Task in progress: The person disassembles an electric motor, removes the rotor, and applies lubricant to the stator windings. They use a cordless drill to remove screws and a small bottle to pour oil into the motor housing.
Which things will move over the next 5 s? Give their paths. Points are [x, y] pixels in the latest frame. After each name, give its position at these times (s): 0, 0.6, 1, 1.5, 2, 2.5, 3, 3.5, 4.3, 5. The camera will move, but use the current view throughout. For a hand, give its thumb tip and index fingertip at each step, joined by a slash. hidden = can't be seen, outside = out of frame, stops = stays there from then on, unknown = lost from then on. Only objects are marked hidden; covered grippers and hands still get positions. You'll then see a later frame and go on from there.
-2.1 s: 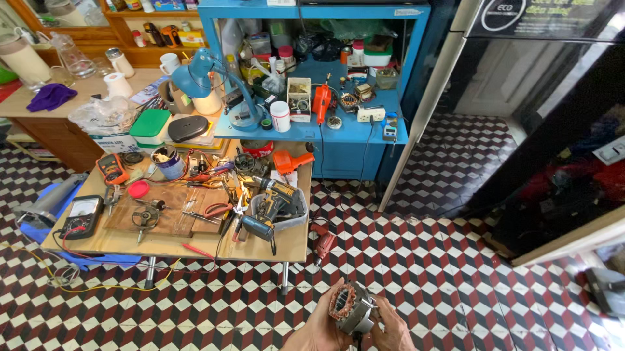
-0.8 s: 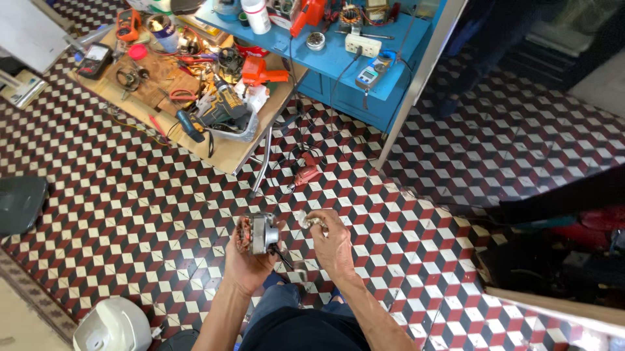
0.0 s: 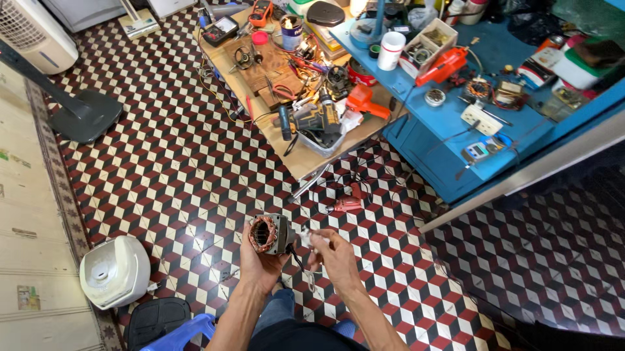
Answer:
motor stator housing with copper windings: [270, 235] [192, 168] [179, 122] [185, 42] [211, 20] [206, 14] [218, 5] [232, 2] outside outside
rotor with steel shaft: [257, 57] [257, 57] [257, 57] [257, 57] [257, 57] [257, 57] [270, 45] [272, 28] outside outside
crumpled white tissue: [306, 237] [247, 152] [248, 104] [285, 57] hidden hidden hidden hidden hidden hidden
left hand: [245, 223]/[272, 220] [166, 157]/[194, 156] [155, 112]/[183, 113] [169, 29]/[193, 35] [201, 8]/[215, 14] [197, 2]/[211, 10] outside/[223, 2] outside/[238, 1] outside outside
right hand: [314, 237]/[309, 235] [250, 148]/[247, 152] [254, 103]/[251, 107] [288, 53]/[292, 60] [273, 54]/[287, 58] [258, 41]/[264, 44] [265, 33]/[270, 34] [273, 46]/[276, 40] outside outside

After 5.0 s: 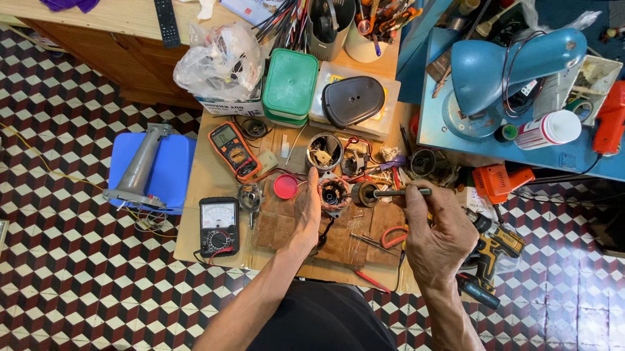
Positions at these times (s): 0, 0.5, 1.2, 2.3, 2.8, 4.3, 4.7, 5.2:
motor stator housing with copper windings: [333, 194] [339, 199] [338, 199] [355, 212] [412, 233] [439, 260] [418, 225] [404, 201]
rotor with steel shaft: [372, 194] [346, 195] [339, 197] [354, 210] [405, 227] [433, 257] [396, 212] [372, 185]
round metal motor end cover: [300, 243] [300, 243] [300, 243] [300, 243] hidden [323, 197] [322, 178] [324, 167]
left hand: [310, 172]/[317, 183] [315, 173]/[328, 183] [316, 172]/[339, 188] [343, 179]/[351, 201] [402, 195]/[416, 221] [320, 172]/[334, 181] [307, 155]/[333, 159] [312, 146]/[330, 154]
right hand: [412, 190]/[411, 183] [369, 189]/[371, 179] [349, 194]/[353, 188] [382, 206]/[387, 234] [439, 258]/[418, 223] [470, 273]/[451, 244] [441, 231]/[439, 202] [415, 200]/[427, 178]

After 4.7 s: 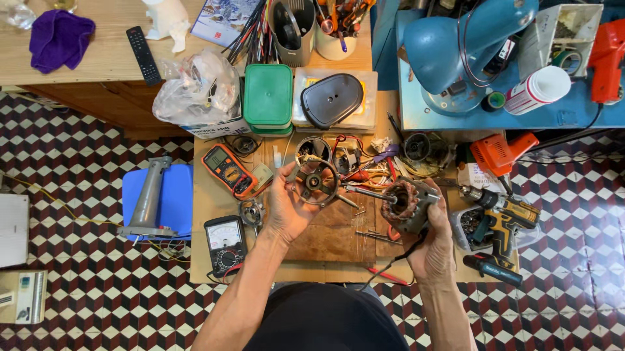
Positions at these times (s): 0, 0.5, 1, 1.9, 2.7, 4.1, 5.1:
motor stator housing with copper windings: [410, 206] [392, 185] [384, 183] [376, 181] [372, 178] [356, 182] [351, 180]
rotor with steel shaft: [389, 198] [360, 178] [353, 177] [349, 175] [344, 175] [309, 173] [308, 172]
round metal motor end cover: [313, 181] [313, 171] [312, 171] [319, 171] [320, 173] [338, 179] [332, 174]
left hand: [291, 162]/[316, 161] [292, 154]/[313, 157] [294, 153]/[309, 154] [313, 162]/[318, 170] [317, 167]/[322, 160] [333, 172]/[339, 167] [339, 173]/[341, 159]
right hand: [431, 206]/[428, 179] [399, 182]/[411, 159] [388, 181]/[401, 157] [383, 177]/[395, 158] [376, 173]/[386, 160] [360, 175]/[374, 160] [354, 188]/[374, 162]

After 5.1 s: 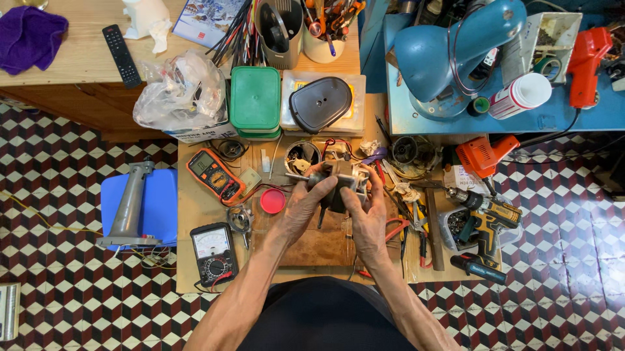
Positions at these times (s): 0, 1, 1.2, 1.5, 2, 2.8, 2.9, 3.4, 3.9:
motor stator housing with copper windings: [342, 185] [344, 202] [324, 202] [307, 201] [278, 212] [269, 250] [282, 239] [321, 198] [326, 196]
rotor with steel shaft: [299, 177] [334, 199] [341, 202] [353, 210] [334, 224] [314, 252] [321, 242] [318, 200] hidden
round metal motor end cover: [323, 181] [335, 194] [335, 204] [331, 206] [307, 218] [292, 250] [302, 239] [321, 208] [326, 204]
left hand: [330, 179]/[332, 164] [333, 200]/[339, 188] [300, 193]/[337, 198] [278, 193]/[335, 199] [246, 193]/[307, 202] [245, 225]/[293, 229] [262, 218]/[293, 223] [312, 191]/[322, 193] [323, 192]/[321, 187]
right hand: [345, 193]/[364, 166] [341, 234]/[382, 193] [389, 216]/[389, 201] [367, 214]/[359, 211] [352, 220]/[359, 249] [328, 240]/[339, 275] [338, 232]/[335, 248] [352, 211]/[349, 203] [383, 190]/[374, 180]

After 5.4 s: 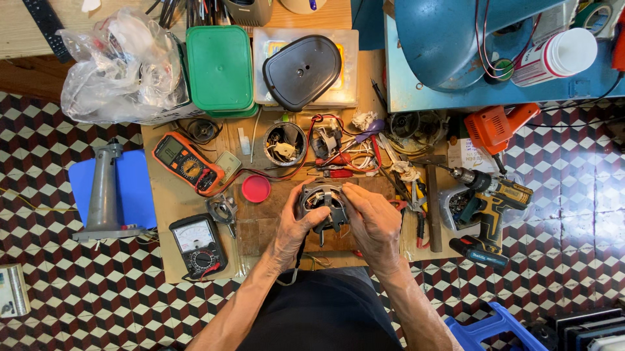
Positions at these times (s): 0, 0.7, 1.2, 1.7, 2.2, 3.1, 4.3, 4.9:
motor stator housing with copper windings: [322, 206] [312, 194] [290, 185] [269, 189] [270, 189] [295, 181] [301, 186] [298, 195]
rotor with steel shaft: hidden [310, 196] [285, 183] [264, 186] [267, 185] hidden hidden hidden
round metal motor end cover: [322, 215] [314, 205] [296, 196] [276, 200] [277, 199] hidden hidden hidden
metal socket rod: [361, 220] [361, 220] [353, 218] [357, 220] hidden hidden hidden [377, 246]
left hand: [323, 213]/[314, 182] [303, 189]/[309, 182] [277, 183]/[288, 176] [255, 188]/[267, 180] [257, 188]/[269, 180] [290, 183]/[269, 181] [298, 190]/[288, 181] [292, 194]/[290, 190]
right hand: [344, 199]/[346, 187] [387, 198]/[387, 191] [366, 210]/[365, 206] [371, 214]/[366, 208] [335, 180]/[333, 178] [310, 240]/[313, 223] [318, 234]/[315, 212] [311, 248]/[310, 222]

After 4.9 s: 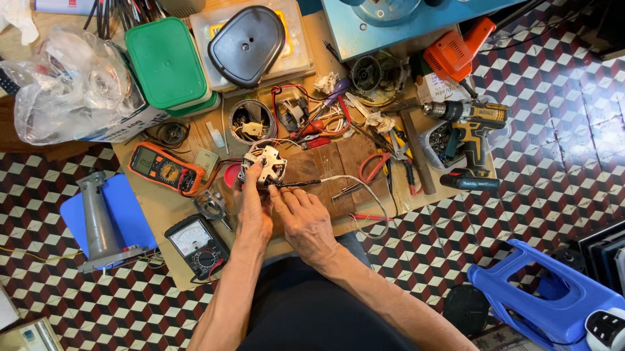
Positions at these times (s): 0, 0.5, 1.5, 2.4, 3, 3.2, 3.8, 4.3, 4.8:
motor stator housing with copper windings: [264, 168] [261, 171] [248, 185] [264, 188] [266, 183] [254, 189] [222, 195] [229, 183] [232, 183]
rotor with steel shaft: hidden hidden [237, 183] [257, 186] [238, 191] [232, 192] [215, 196] [223, 183] [226, 184]
round metal motor end cover: hidden hidden [258, 195] [272, 201] [271, 196] [261, 201] [232, 203] [237, 190] [240, 191]
left hand: [255, 166]/[257, 166] [254, 172]/[253, 165] [228, 181]/[247, 176] [245, 185]/[262, 175] [254, 187]/[256, 172] [236, 189]/[251, 181] [205, 198]/[219, 191] [212, 184]/[226, 180] [217, 184]/[232, 181]
right hand: [283, 213]/[273, 185] [328, 234]/[324, 221] [364, 186]/[355, 179] [294, 192]/[297, 181] [295, 202]/[286, 182] [289, 208]/[280, 189] [318, 132]/[297, 112] [337, 127]/[334, 110] [321, 139]/[324, 105]

